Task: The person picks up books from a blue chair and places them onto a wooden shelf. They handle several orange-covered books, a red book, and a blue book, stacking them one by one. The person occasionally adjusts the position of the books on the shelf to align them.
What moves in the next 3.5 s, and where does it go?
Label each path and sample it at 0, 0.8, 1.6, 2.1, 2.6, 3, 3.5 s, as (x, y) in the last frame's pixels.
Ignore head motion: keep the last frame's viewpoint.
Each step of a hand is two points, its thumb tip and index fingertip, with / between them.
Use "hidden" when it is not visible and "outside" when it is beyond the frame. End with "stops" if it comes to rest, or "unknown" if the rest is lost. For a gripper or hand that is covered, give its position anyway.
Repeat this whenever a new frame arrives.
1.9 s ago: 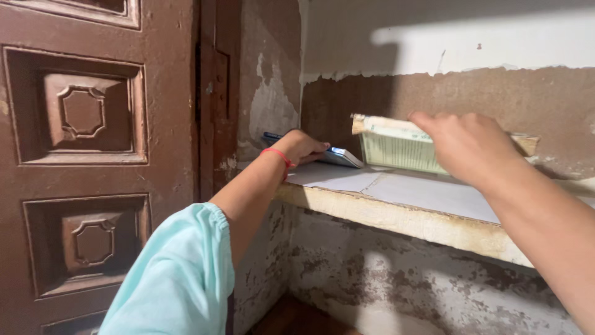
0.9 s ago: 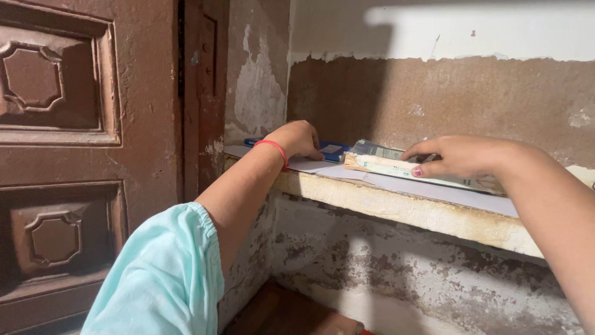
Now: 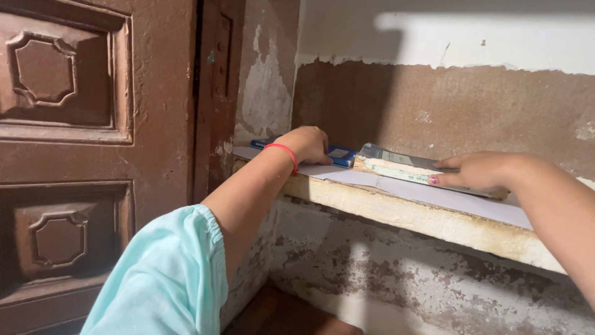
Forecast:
thin blue book: (311, 153) (310, 152) (296, 151) (296, 151) (296, 151) (296, 151) hidden
left hand: (329, 164)/(324, 155) (330, 165)/(323, 154) (339, 221)/(341, 194) unknown
right hand: (431, 183)/(436, 167) (437, 185)/(439, 167) (517, 208)/(521, 193) outside outside outside outside

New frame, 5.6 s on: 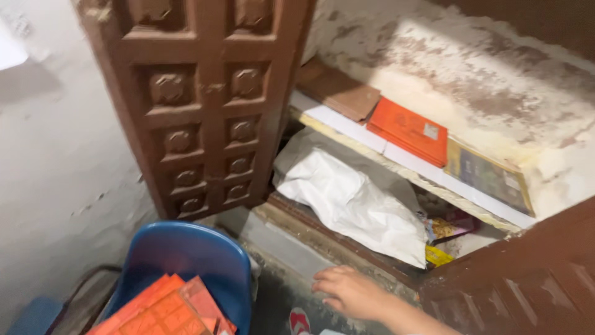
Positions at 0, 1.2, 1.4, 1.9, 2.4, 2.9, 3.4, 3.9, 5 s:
orange Science book: (163, 319) (370, 196) (412, 174) (425, 133) (423, 133) (424, 124) stops
left hand: (220, 317)/(199, 304) (329, 185)/(320, 177) (373, 153)/(365, 143) (394, 120)/(387, 112) (392, 123)/(387, 115) (378, 151)/(378, 139) outside/(249, 328) outside outside
right hand: (328, 304)/(315, 289) (429, 207)/(419, 198) (460, 179)/(458, 169) (460, 144)/(470, 135) (455, 145)/(460, 136) (434, 149)/(440, 138) (321, 228)/(311, 222) (300, 277)/(288, 276) (303, 273)/(290, 271)

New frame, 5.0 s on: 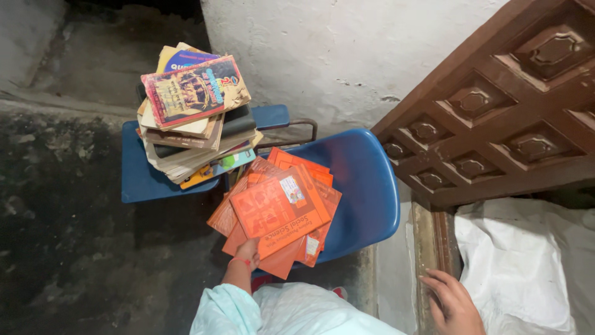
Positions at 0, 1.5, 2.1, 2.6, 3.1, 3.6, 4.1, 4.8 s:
orange Social Science book: (280, 210) (409, 182) (562, 301) outside outside outside outside hidden
left hand: (260, 234)/(258, 238) (350, 211)/(356, 190) (494, 276)/(499, 259) outside outside outside outside outside
right hand: (430, 296)/(425, 279) (487, 270)/(475, 251) outside outside outside outside outside outside

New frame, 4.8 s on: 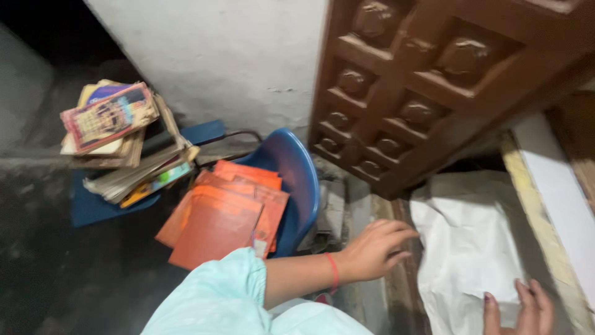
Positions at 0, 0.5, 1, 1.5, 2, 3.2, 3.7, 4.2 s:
orange Mathematics book: (216, 230) (216, 230) (218, 230) (215, 237) (217, 230) (297, 219) (381, 220) (575, 295)
left hand: (406, 258)/(415, 237) (226, 255)/(227, 244) (190, 262)/(175, 251) (180, 262)/(166, 259) (198, 239)/(204, 236) (215, 236)/(223, 233) (295, 227)/(307, 189) (468, 233)/(483, 212)
right hand: (489, 301)/(515, 293) (337, 261)/(339, 240) (295, 256)/(291, 237) (290, 255)/(286, 236) (286, 253)/(284, 233) (356, 252)/(362, 231) (425, 277)/(446, 261) outside

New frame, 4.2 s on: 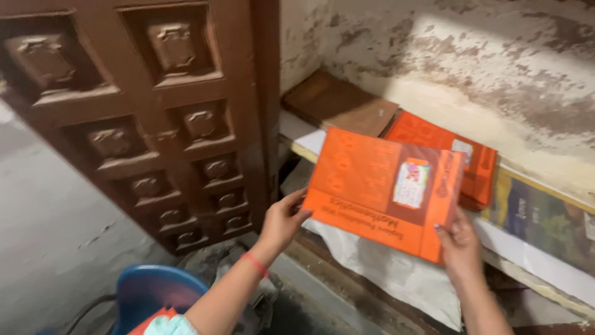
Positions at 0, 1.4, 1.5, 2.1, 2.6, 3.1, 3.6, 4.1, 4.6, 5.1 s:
orange Mathematics book: (384, 193) (458, 162) (456, 161) (456, 160) (422, 159) stops
left hand: (311, 211)/(307, 189) (402, 147)/(401, 141) (403, 147)/(401, 141) (400, 147)/(397, 142) (371, 171)/(366, 150) (234, 317)/(228, 297) outside outside outside outside
right hand: (438, 226)/(447, 203) (505, 192)/(505, 189) (506, 192)/(504, 190) (519, 175)/(514, 177) (458, 185)/(478, 165) (295, 266)/(288, 249) outside outside outside outside

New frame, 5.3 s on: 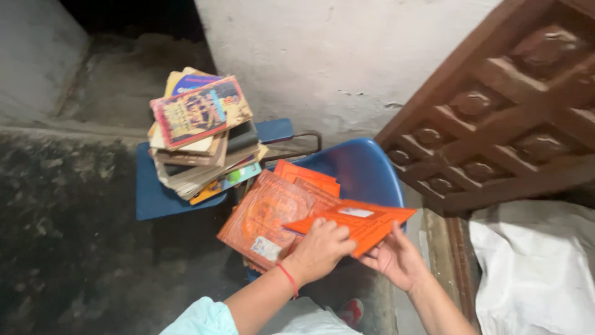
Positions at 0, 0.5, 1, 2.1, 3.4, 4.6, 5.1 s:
orange Computers book: (351, 223) (433, 193) (498, 230) outside outside outside hidden
left hand: (346, 252)/(351, 249) (369, 256)/(357, 224) (438, 246)/(435, 214) outside outside (547, 316)/(568, 302) (309, 269)/(306, 258)
right hand: (398, 221)/(366, 222) (440, 242)/(442, 222) (520, 288)/(520, 264) outside outside outside (420, 298)/(414, 273)

